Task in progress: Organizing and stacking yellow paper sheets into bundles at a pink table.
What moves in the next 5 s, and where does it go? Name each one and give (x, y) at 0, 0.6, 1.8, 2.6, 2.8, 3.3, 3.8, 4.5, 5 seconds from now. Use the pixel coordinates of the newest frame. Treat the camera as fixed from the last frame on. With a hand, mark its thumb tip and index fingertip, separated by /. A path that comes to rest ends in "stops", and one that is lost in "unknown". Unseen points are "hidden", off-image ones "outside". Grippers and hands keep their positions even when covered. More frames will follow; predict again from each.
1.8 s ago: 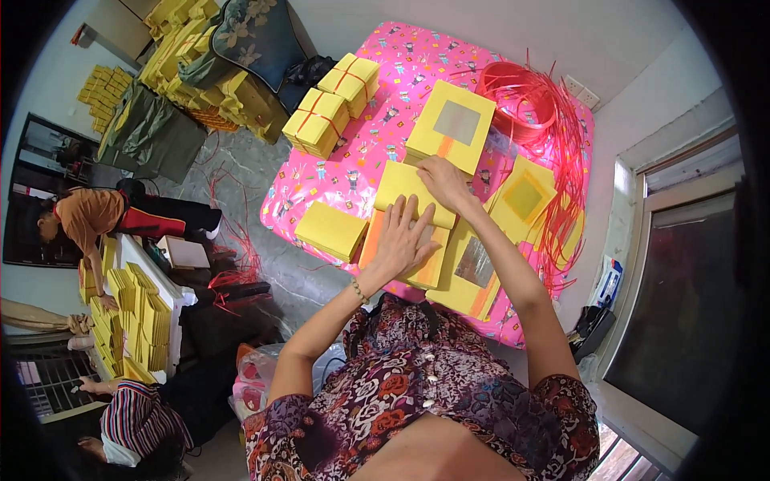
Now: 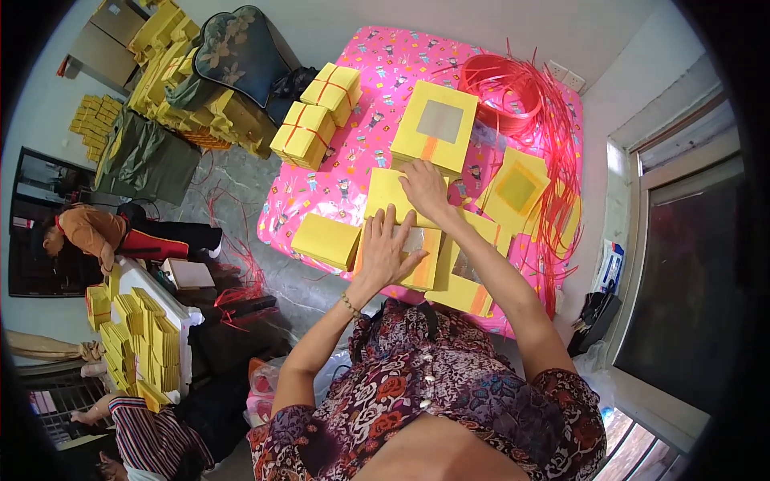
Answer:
yellow paper sheaf with silver foil: (404, 197) (406, 199) (407, 198) (408, 196) (410, 198) (410, 198) (409, 194) (371, 178) (313, 219)
left hand: (425, 251)/(412, 212) (426, 258)/(410, 216) (399, 257)/(392, 221) (398, 255)/(394, 221) (392, 244)/(390, 217) (397, 217)/(408, 220) (392, 207)/(397, 214) (348, 198)/(357, 202) (298, 234)/(303, 233)
right hand: (402, 180)/(404, 170) (408, 192)/(408, 173) (420, 255)/(409, 219) (419, 253)/(405, 221) (425, 242)/(412, 215) (537, 227)/(516, 263) outside/(575, 474) outside/(516, 480) (441, 472)/(454, 456)

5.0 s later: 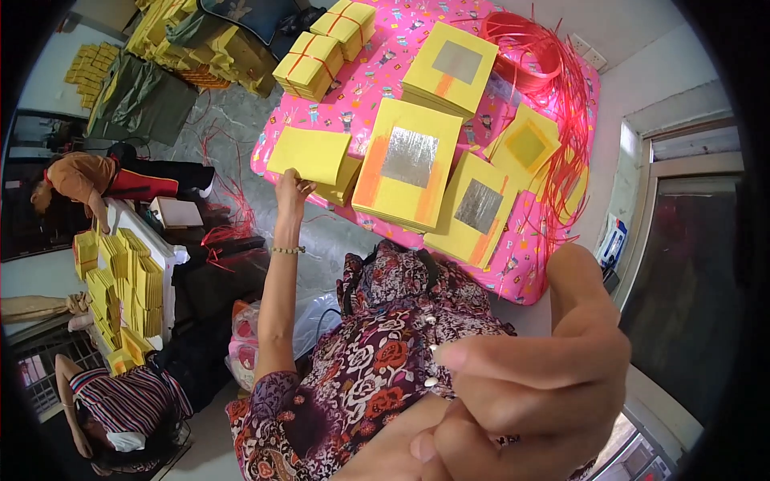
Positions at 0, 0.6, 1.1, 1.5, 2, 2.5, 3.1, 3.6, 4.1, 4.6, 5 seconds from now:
yellow paper sheaf with silver foil: (309, 154) (324, 173) (323, 174) (324, 175) (324, 176) (326, 175) (322, 175) stops
left hand: (292, 169)/(297, 169) (309, 183)/(316, 188) (307, 184)/(315, 189) (311, 185)/(304, 191) (315, 185)/(290, 187) (341, 188)/(313, 169) (334, 181)/(305, 163) (385, 228)/(358, 176) (381, 219)/(357, 177) stops
right hand: (452, 431)/(466, 412) (436, 218)/(442, 212) (434, 215)/(438, 209) (436, 212)/(438, 207) (434, 212)/(438, 208) (417, 230)/(425, 212) (428, 166)/(433, 146) (419, 125)/(422, 106) (420, 126)/(422, 109) (418, 125)/(420, 109) (421, 123)/(424, 102)

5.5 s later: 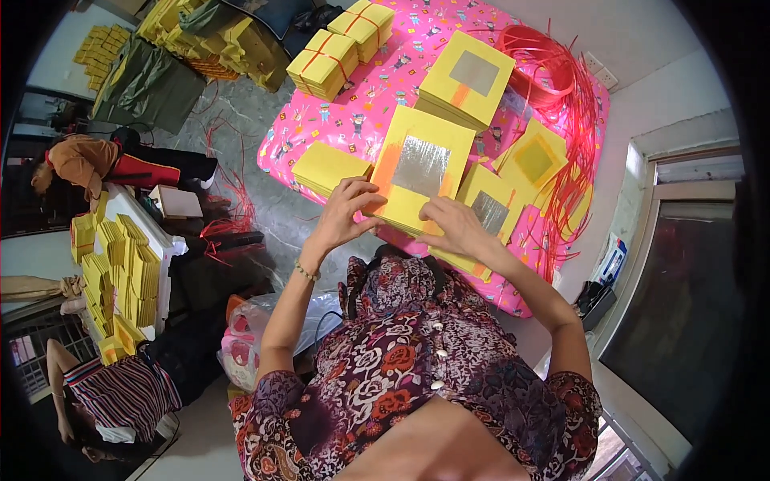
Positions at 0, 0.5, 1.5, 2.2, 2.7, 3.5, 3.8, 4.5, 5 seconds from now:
yellow paper sheaf with silver foil: (419, 168) (420, 165) (421, 165) (425, 152) (428, 139) stops
left hand: (379, 223)/(382, 198) (378, 217)/(380, 197) (375, 210)/(379, 196) (383, 196)/(379, 166) (431, 191)/(438, 151) (431, 193)/(434, 155) (435, 193)/(435, 154) (436, 197)/(437, 161) (433, 200)/(433, 160)
right hand: (421, 239)/(429, 219) (426, 217)/(431, 216) (427, 212)/(435, 216) (448, 161)/(451, 163) (453, 122)/(459, 124) (427, 122)/(429, 115) stops

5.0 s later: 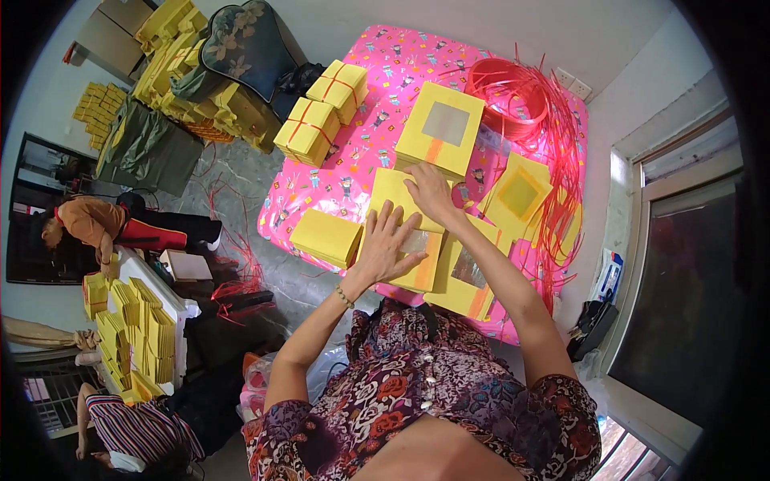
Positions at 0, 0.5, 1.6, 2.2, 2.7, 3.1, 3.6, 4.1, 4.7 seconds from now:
right hand: (406, 182)/(407, 171) (405, 184)/(407, 172) (431, 229)/(446, 218) (426, 263)/(418, 230) (427, 262)/(418, 229) (415, 259)/(401, 223) (416, 259)/(403, 225) (419, 242)/(409, 213) (416, 231)/(410, 217)

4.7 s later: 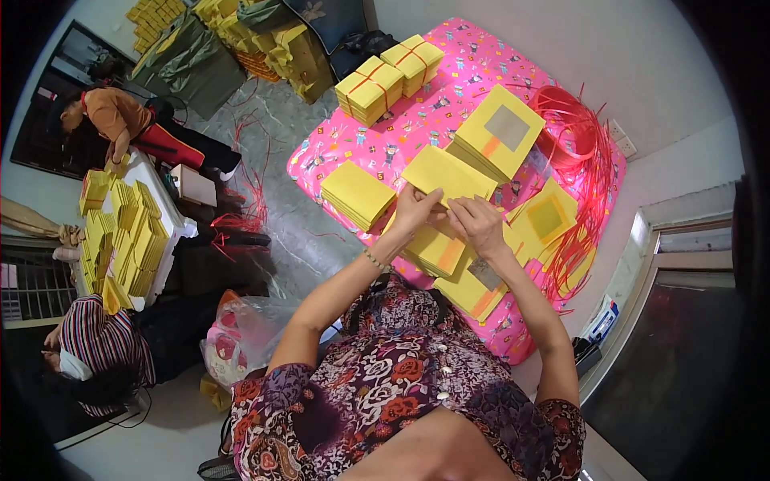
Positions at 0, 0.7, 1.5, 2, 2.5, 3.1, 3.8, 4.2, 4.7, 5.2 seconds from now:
yellow paper sheaf with silver foil: (448, 179) (359, 187) (357, 197) (360, 196) (358, 197) (360, 190) stops
yellow paper sheaf with silver foil: hidden (441, 208) (441, 208) (441, 208) (441, 209) (444, 206) (453, 188) (450, 185) stops
left hand: (442, 187)/(437, 186) (346, 195)/(339, 190) (347, 203)/(327, 198) (363, 207)/(343, 185) (370, 210)/(343, 185) (388, 227)/(392, 211) (436, 236)/(452, 208) (458, 226)/(467, 191) (459, 221)/(462, 188) (448, 211)/(455, 186)
right hand: (452, 215)/(452, 199) (454, 245)/(453, 233) (452, 247)/(451, 234) (433, 269)/(439, 247) (435, 264)/(441, 256) (444, 248)/(446, 249) (474, 190)/(476, 192) (476, 171)/(481, 172) (458, 167)/(459, 160) (457, 168)/(457, 159)

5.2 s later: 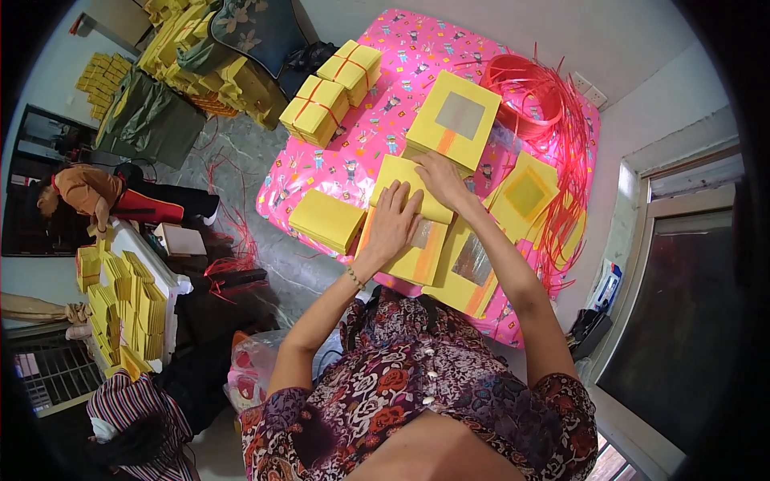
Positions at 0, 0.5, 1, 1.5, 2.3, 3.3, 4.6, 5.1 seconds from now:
left hand: (419, 216)/(419, 191) (416, 220)/(419, 198) (423, 234)/(425, 200) (425, 236)/(424, 201) (420, 246)/(416, 210) (400, 245)/(396, 207) (400, 217)/(390, 210) (406, 194)/(408, 205)
right hand: (418, 170)/(416, 160) (417, 170)/(416, 159) (417, 171)/(415, 159) (417, 171)/(415, 161) (427, 227)/(423, 206) (426, 251)/(420, 211) (434, 223)/(434, 209) (429, 213)/(429, 196)

